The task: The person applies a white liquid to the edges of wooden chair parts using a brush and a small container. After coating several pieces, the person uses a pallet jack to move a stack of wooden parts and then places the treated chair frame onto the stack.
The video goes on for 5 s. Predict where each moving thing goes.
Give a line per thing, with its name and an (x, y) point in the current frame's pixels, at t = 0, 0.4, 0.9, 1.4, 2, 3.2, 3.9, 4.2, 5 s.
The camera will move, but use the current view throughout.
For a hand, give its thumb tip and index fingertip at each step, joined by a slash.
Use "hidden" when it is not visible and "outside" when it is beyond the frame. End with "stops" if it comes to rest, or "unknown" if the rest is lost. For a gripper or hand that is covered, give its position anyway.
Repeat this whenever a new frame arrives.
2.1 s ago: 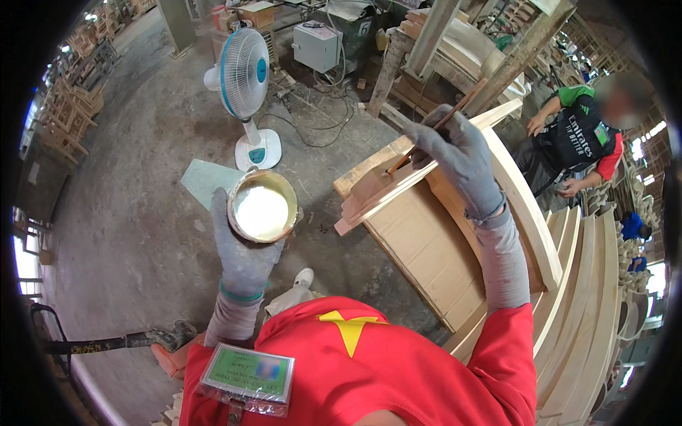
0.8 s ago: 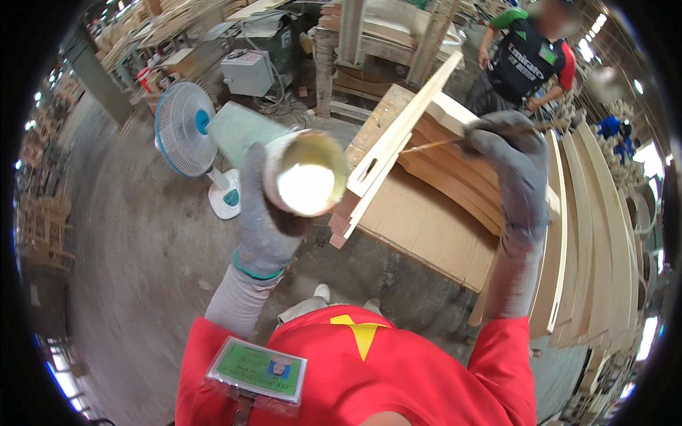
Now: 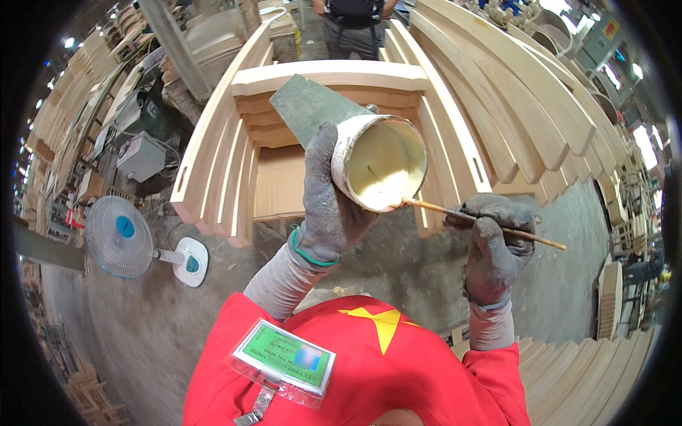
small white glue cup: (378, 163) (422, 166) (378, 165) (355, 158) (346, 153) (352, 152) (404, 174) (392, 179) (400, 216)
thin wooden brush: (482, 223) (487, 273) (550, 184) (541, 168) (521, 145) (526, 200) (453, 255) (453, 243) (457, 273)
flat grey-green scraper sheet: (309, 108) (369, 110) (345, 120) (325, 117) (317, 114) (325, 111) (359, 144) (338, 148) (381, 151)
left hand: (329, 140)/(371, 116) (379, 132)/(415, 123) (346, 136)/(379, 136) (326, 131)/(358, 132) (317, 126)/(349, 130) (325, 124)/(357, 127) (424, 205)/(406, 156) (349, 159)/(380, 149) (398, 235)/(398, 175)
right hand: (476, 226)/(491, 217) (471, 275)/(483, 267) (540, 169)/(537, 178) (522, 154)/(522, 167) (499, 137)/(505, 149) (516, 199)/(515, 193) (430, 241)/(451, 237) (440, 245)/(456, 236) (429, 257)/(438, 249)

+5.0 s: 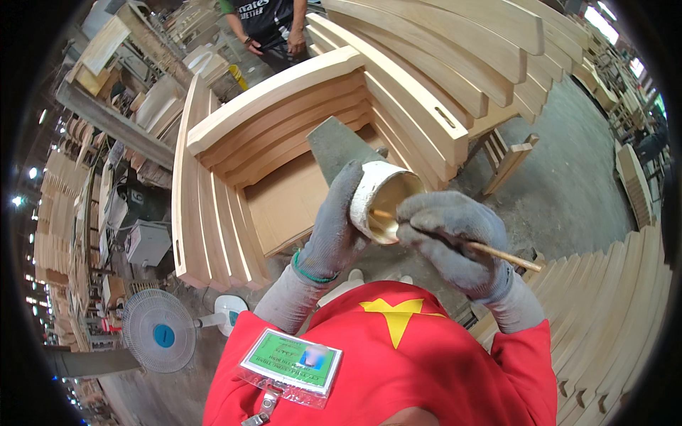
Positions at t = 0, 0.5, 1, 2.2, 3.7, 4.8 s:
small white glue cup: (384, 201) (363, 191) (379, 202) (369, 166) (311, 174) (309, 175)
thin wooden brush: (456, 240) (458, 238) (454, 247) (434, 224) (486, 116) (456, 103)
flat grey-green scraper sheet: (337, 147) (297, 170) (320, 156) (304, 129) (267, 155) (262, 158)
left hand: (390, 220)/(364, 162) (319, 179)/(349, 153) (330, 176)/(364, 160) (321, 145)/(361, 127) (288, 169)/(298, 149) (273, 167)/(296, 151)
right hand: (421, 234)/(425, 223) (435, 234)/(443, 224) (442, 258)/(443, 249) (426, 229)/(443, 219) (465, 113)/(474, 123) (441, 119)/(444, 118)

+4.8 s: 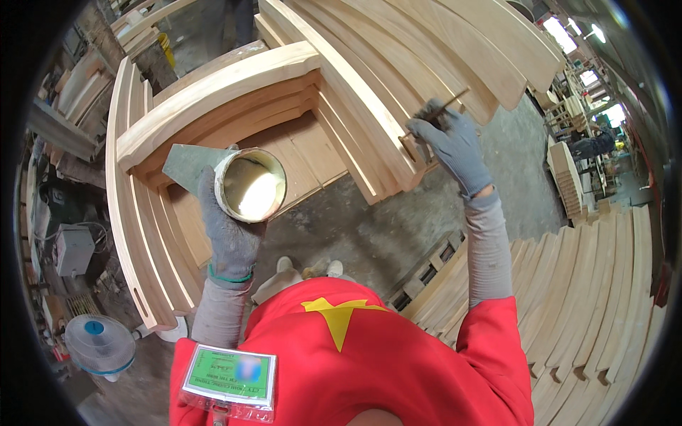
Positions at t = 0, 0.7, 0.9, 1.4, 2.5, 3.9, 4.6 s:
small white glue cup: (250, 185) (244, 193) (242, 217) (198, 326) (123, 376) (156, 364) (158, 359)
thin wooden brush: (436, 113) (463, 158) (466, 152) (268, 312) (146, 362) (99, 285) (106, 286)
flat grey-green scraper sheet: (191, 166) (180, 182) (173, 213) (136, 343) (126, 412) (156, 401) (157, 397)
left hand: (206, 178)/(232, 154) (200, 195)/(221, 165) (211, 222)/(220, 185) (151, 347)/(155, 295) (128, 409)/(104, 369) (164, 346)/(142, 366) (169, 345)/(146, 367)
right hand: (417, 128)/(418, 126) (447, 161)/(447, 152) (456, 157)/(452, 145) (263, 315)/(254, 306) (152, 367)/(141, 358) (110, 309)/(112, 294) (120, 307)/(114, 287)

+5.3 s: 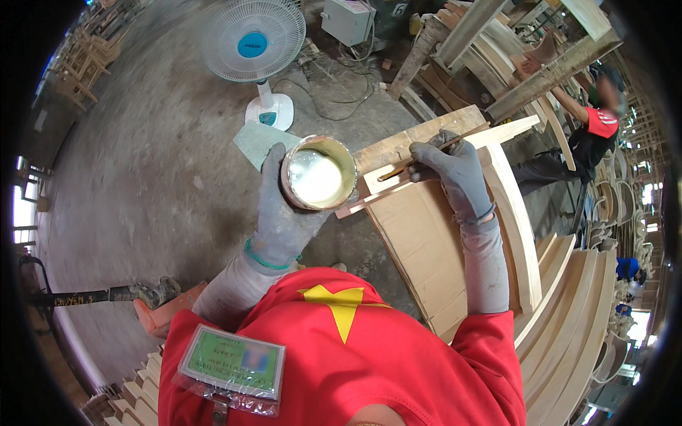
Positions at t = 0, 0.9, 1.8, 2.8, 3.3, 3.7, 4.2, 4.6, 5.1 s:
small white glue cup: (319, 174) (321, 172) (331, 159) (362, 178) (332, 170) (326, 159) (311, 177) (274, 190) (267, 190)
thin wooden brush: (433, 151) (446, 196) (519, 272) (476, 257) (433, 238) (404, 241) (435, 201) (429, 178) (430, 172)
flat grey-green scraper sheet: (259, 142) (262, 139) (292, 119) (299, 106) (246, 119) (233, 124) (244, 144) (219, 168) (211, 170)
wooden chair back frame: (516, 224) (516, 224) (518, 211) (533, 208) stops
left hand: (325, 182)/(316, 146) (356, 199)/(325, 147) (358, 185)/(340, 129) (312, 133)/(368, 134) (265, 146)/(310, 123) (259, 143)/(293, 118) (292, 181)/(291, 144) (294, 209)/(262, 160) (284, 208)/(251, 168)
right hand: (419, 146)/(420, 152) (454, 193)/(457, 188) (524, 253)/(538, 247) (483, 265)/(493, 252) (435, 241)/(450, 227) (414, 251)/(425, 242) (453, 198)/(450, 190) (419, 173)/(418, 170) (421, 165)/(422, 164)

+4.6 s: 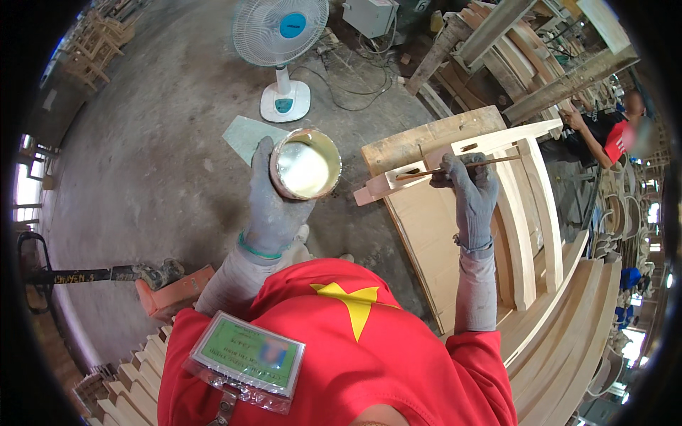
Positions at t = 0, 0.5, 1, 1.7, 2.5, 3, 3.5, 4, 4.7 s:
small white glue cup: (305, 165) (295, 166) (291, 167) (282, 170) (291, 153) (365, 146) (466, 267) (494, 343) (488, 314)
thin wooden brush: (460, 166) (461, 161) (453, 159) (438, 162) (450, 158) (497, 224) (483, 367) (475, 413) (475, 422)
flat grey-green scraper sheet: (247, 137) (237, 140) (232, 143) (221, 147) (230, 122) (322, 74) (472, 170) (506, 285) (510, 274)
left hand: (326, 186)/(293, 134) (312, 186)/(281, 141) (308, 185)/(278, 144) (300, 183)/(271, 146) (303, 164)/(281, 124) (331, 97)/(371, 109) (474, 208)/(495, 233) (506, 310)/(517, 312) (504, 286)/(508, 299)
right hand: (452, 160)/(449, 158) (454, 153)/(454, 153) (439, 154)/(440, 154) (417, 167)/(425, 163) (434, 157)/(436, 157) (497, 219)/(505, 209) (480, 365)/(496, 364) (472, 415)/(481, 416) (479, 414)/(476, 414)

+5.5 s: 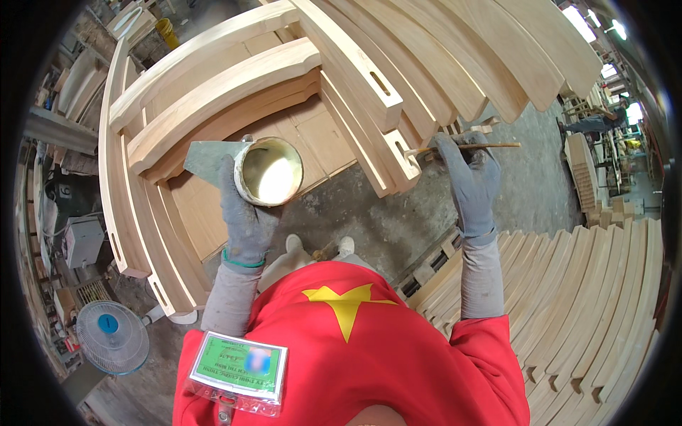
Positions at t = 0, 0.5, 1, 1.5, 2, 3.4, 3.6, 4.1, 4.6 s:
small white glue cup: (269, 171) (260, 173) (260, 171) (258, 173) (265, 180) (331, 213) (269, 248) (269, 353) (229, 416)
thin wooden brush: (464, 147) (448, 131) (433, 123) (440, 133) (443, 151) (427, 223) (394, 221) (319, 191) hidden
flat grey-green scraper sheet: (210, 160) (201, 162) (194, 160) (192, 165) (200, 171) (275, 163) (215, 238) (235, 375) outside
left hand: (226, 170)/(251, 140) (240, 178)/(238, 144) (216, 174)/(239, 142) (225, 175)/(236, 146) (222, 177)/(246, 147) (277, 194)/(318, 174) (231, 252)/(260, 224) (260, 355)/(248, 336) (202, 422)/(204, 403)
right hand: (445, 140)/(448, 147) (420, 136)/(424, 139) (417, 141)/(416, 129) (420, 146)/(417, 136) (420, 156)/(423, 148) (432, 246)/(432, 241) (385, 236)/(376, 226) (309, 199)/(301, 179) (300, 190)/(307, 174)

